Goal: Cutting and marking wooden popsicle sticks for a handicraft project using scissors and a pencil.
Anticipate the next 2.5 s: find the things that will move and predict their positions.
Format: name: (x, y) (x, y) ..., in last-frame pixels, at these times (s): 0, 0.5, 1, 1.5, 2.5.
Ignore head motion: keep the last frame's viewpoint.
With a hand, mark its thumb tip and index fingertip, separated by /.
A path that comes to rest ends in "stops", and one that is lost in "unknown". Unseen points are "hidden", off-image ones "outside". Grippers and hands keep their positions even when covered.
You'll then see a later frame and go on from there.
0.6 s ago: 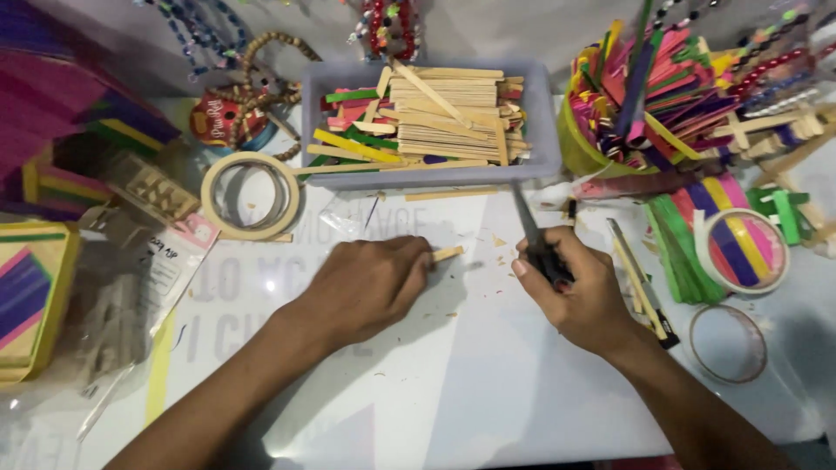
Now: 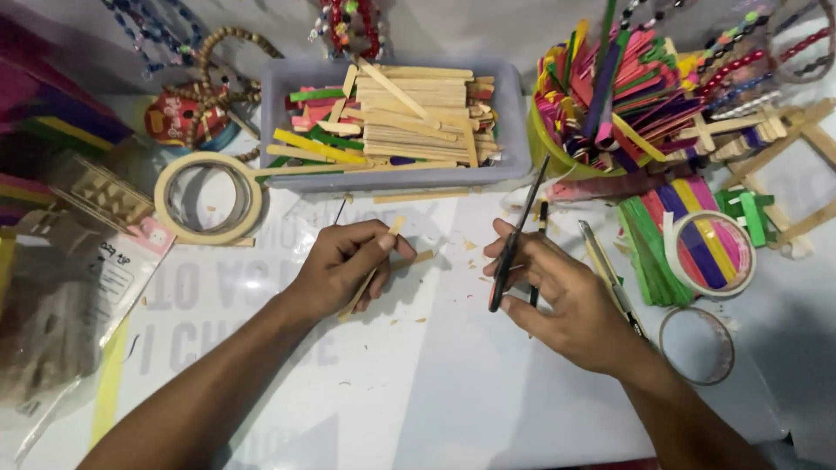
black-handled scissors: (515, 239) (487, 269) (475, 281) (477, 287) (517, 273)
plain wooden popsicle stick: (371, 270) (372, 273) (376, 276) (374, 277) (433, 251)
left hand: (387, 236)/(407, 256) (393, 245)/(419, 236) (403, 250)/(426, 246) (399, 255)/(421, 252) (460, 237)/(468, 252)
right hand: (510, 301)/(497, 228) (476, 324)/(471, 268) (470, 336)/(465, 280) (467, 340)/(462, 282) (487, 313)/(489, 267)

